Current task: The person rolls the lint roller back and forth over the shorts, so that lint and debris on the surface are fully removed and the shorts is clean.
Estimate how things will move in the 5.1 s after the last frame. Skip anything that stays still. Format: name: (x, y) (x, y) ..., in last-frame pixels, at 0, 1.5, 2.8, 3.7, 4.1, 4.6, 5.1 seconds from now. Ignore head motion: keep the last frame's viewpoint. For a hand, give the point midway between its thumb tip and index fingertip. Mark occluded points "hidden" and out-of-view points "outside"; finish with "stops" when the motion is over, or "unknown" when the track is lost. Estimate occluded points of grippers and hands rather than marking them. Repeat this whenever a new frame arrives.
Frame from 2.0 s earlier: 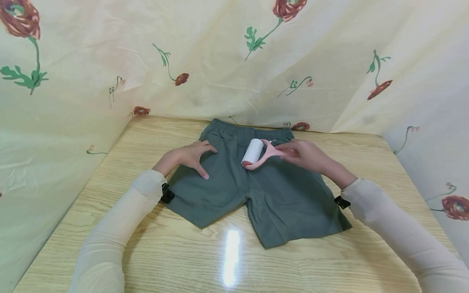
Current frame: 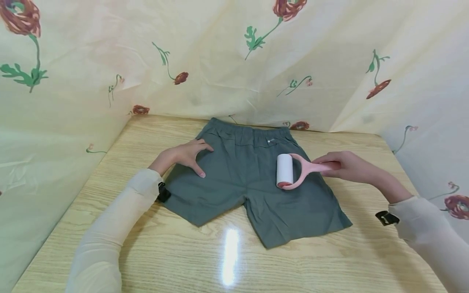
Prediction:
pink-handled lint roller: (306, 167) (274, 163) (291, 167) (315, 170) (311, 166) (298, 160) (285, 155)
right hand: (325, 170) (290, 164) (309, 168) (331, 172) (328, 169) (316, 162) (302, 158)

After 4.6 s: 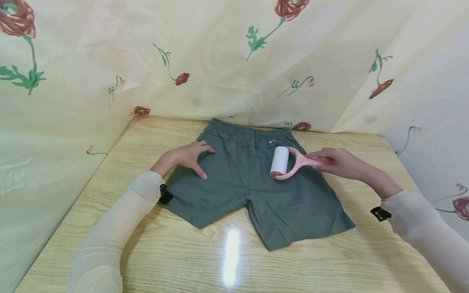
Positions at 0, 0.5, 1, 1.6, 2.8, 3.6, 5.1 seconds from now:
pink-handled lint roller: (300, 160) (287, 155) (278, 151) (275, 150) (304, 145) (335, 145) (351, 153)
right hand: (318, 163) (304, 159) (294, 154) (291, 153) (322, 148) (351, 150) (365, 160)

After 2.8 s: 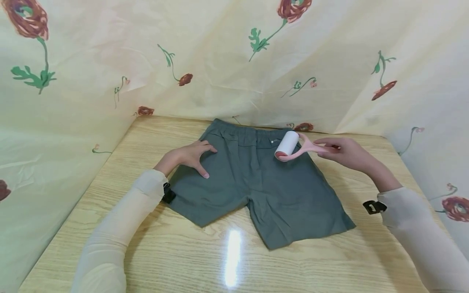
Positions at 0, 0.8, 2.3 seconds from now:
pink-handled lint roller: (306, 146) (337, 146) (353, 154)
right hand: (324, 149) (353, 151) (368, 161)

